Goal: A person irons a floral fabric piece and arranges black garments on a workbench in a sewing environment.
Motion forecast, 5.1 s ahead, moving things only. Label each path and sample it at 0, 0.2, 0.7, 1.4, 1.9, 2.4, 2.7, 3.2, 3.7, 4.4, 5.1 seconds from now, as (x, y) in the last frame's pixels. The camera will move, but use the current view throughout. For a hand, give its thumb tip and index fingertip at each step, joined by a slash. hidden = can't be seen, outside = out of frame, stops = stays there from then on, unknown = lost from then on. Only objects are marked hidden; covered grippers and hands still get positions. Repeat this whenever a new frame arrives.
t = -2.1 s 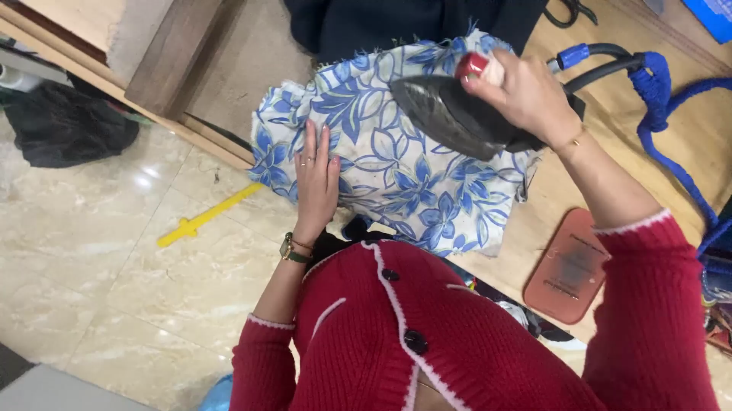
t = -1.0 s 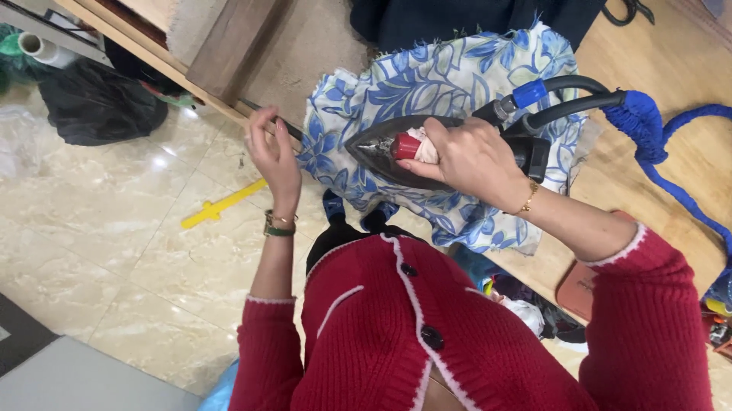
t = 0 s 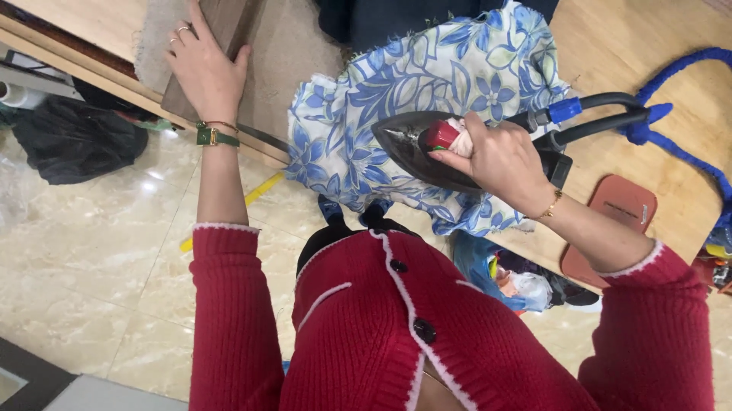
steam iron with red handle: (463, 148) (453, 142) (505, 110) (458, 145) (424, 150) (497, 114) (513, 74) (459, 145) (472, 148) (582, 224) (649, 230)
wooden pressing block: (208, 55) (208, 55) (208, 55) (208, 55) (208, 55) (208, 55) (208, 55) (208, 55) (212, 53) (440, 136) (313, 71)
left hand: (247, 44)/outside (247, 43)/outside (248, 45)/outside (246, 45)/(188, 1) (245, 45)/(187, 2) (246, 45)/outside (245, 44)/(187, 0) (247, 46)/outside (243, 43)/(177, 9) (435, 161)/(459, 102) (338, 80)/(306, 19)
right hand: (434, 158)/(472, 123) (422, 156)/(455, 113) (489, 107)/(513, 82) (432, 175)/(448, 144) (386, 182)/(412, 144) (473, 117)/(496, 95) (493, 52)/(518, 31) (424, 180)/(439, 136) (435, 170)/(468, 135) (564, 214)/(589, 199) (627, 192)/(683, 166)

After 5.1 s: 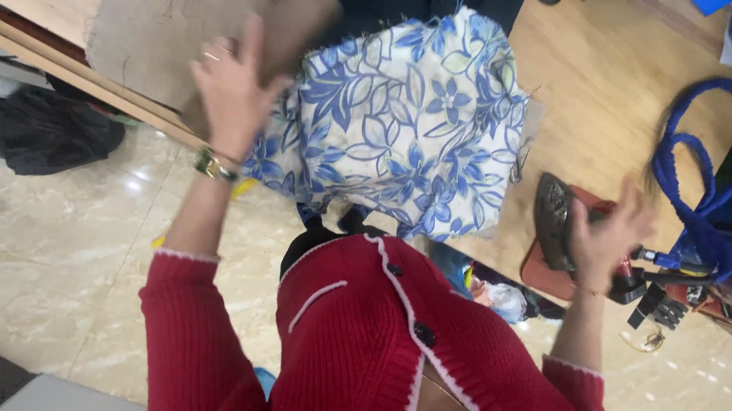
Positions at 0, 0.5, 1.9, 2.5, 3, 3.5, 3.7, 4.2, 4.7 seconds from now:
blue and white floral cloth: (400, 126) (384, 125) (606, 78) stops
wooden pressing block: (252, 63) (164, 47) (167, 37) stops
black garment with leather trim: (412, 11) (412, 11) (412, 11) (437, 51) (401, 80) (403, 88) (412, 79) (403, 73) (382, 55)
left hand: (293, 78)/(255, 14) (204, 30)/outside (362, 138)/(359, 129) (393, 135)/(386, 78) (350, 181)/(361, 169) (313, 69)/(316, 74) (335, 72)/(328, 80) (367, 92)/(360, 96) (296, 39)/(294, 45)
right hand: (574, 201)/(628, 178) (414, 193)/(419, 195) (404, 138)/(408, 110) (544, 74)/(531, 3) (489, 192)/(489, 147) (463, 33)/(463, 51) (474, 18)/(478, 18) (430, 51)/(435, 64) outside

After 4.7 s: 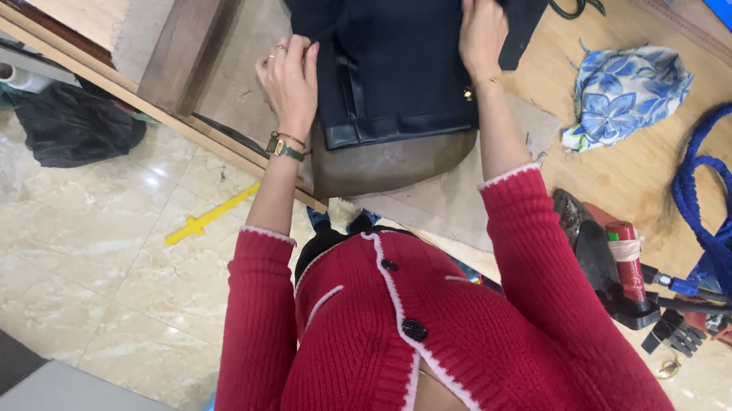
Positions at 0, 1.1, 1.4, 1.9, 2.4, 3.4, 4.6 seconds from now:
blue and white floral cloth: (627, 94) (627, 94) (627, 94) (627, 94) (627, 94) (614, 101) (449, 204)
left hand: (313, 45)/(311, 51) (378, 163)/(372, 125) (375, 161)/(370, 126) (411, 166)/(410, 121) (416, 169)/(417, 131) (398, 171)/(387, 145) (411, 233)/(407, 208)
right hand: outside/(474, 7) (402, 157)/(406, 114) (470, 147)/(490, 124) (438, 120)/(443, 102) (570, 99)/(573, 86) (643, 111)/(626, 122) (520, 227)/(515, 224)

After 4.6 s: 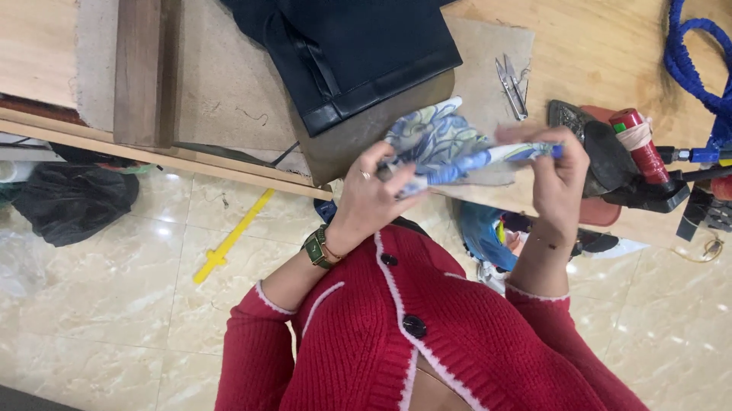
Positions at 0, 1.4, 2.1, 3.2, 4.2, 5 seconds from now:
steam iron with red handle: (620, 155) (620, 155) (620, 155) (613, 141) (368, 64) (353, 77)
blue and white floral cloth: (452, 148) (481, 150) (408, 99) (406, 132) stops
left hand: (422, 192)/(412, 167) (389, 176)/(375, 166) (318, 79)/(312, 82) (364, 131)/(344, 101) (271, 204)/(267, 193) (293, 274)/(299, 278)
right hand: (528, 148)/(522, 147) (596, 106)/(581, 97) outside (614, 127)/(621, 108) (389, 77)/(414, 59) (392, 69)/(419, 45)

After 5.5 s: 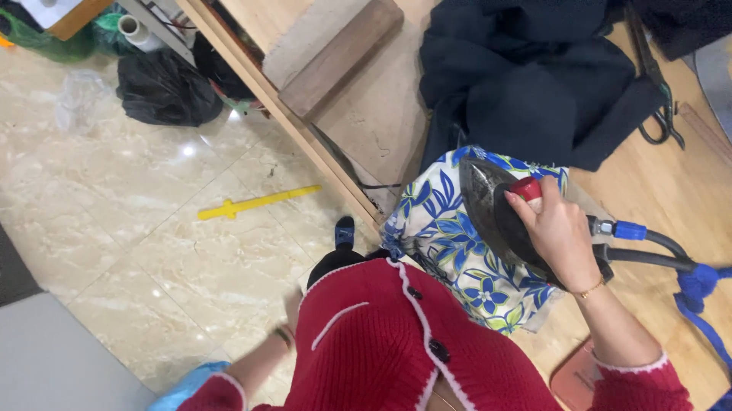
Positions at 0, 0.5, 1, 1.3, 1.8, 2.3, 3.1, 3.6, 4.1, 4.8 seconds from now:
steam iron with red handle: (524, 219) (535, 232) (580, 301) (622, 358) (647, 372) (642, 381) stops
blue and white floral cloth: (463, 242) (463, 242) (463, 242) (463, 242) (463, 242) (477, 216) (643, 254) (669, 250) stops
wooden pressing block: (341, 59) (327, 75) (404, 98) (521, 205) (523, 201) (379, 95) (347, 80) stops
black garment with leather trim: (526, 86) (526, 86) (526, 86) (526, 86) (526, 86) (526, 86) (526, 86) (526, 86) (526, 86) (523, 110)
left hand: (302, 285)/(309, 300) (366, 93)/(361, 60) (417, 103)/(404, 53) (507, 226)/(555, 197) (505, 224)/(551, 194) (394, 101)/(402, 48) (416, 131)/(426, 94) (453, 213)/(473, 185) (428, 193)/(447, 187) (432, 107)/(434, 104)
right hand: (511, 199)/(537, 185) (502, 220)/(533, 211) (562, 281)/(585, 285) (638, 327)/(636, 327) (677, 348)/(664, 355) (540, 221)/(568, 204) (707, 235)/outside (522, 221)/(544, 195) (547, 225)/(572, 202) (592, 157)/(589, 164)

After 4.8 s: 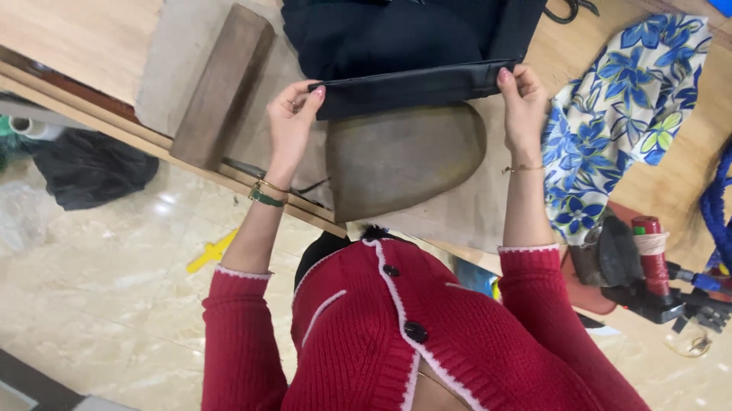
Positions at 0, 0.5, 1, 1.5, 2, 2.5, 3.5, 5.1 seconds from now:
black garment with leather trim: (409, 55) outside outside outside (293, 31) (343, 33) (420, 94) (389, 74)
left hand: (322, 90)/(323, 85) outside outside (261, 130)/(236, 95) (321, 131)/(314, 140) (432, 164)/(436, 172) (380, 113)/(369, 106) (383, 71)/(366, 30)
right hand: (504, 70)/(504, 78) (486, 67)/(484, 73) (493, 55)/(532, 41) (472, 18)/(473, 19) (443, 108)/(448, 84) (420, 177)/(460, 118) (522, 188)/(519, 156) (515, 51)/(504, 43)

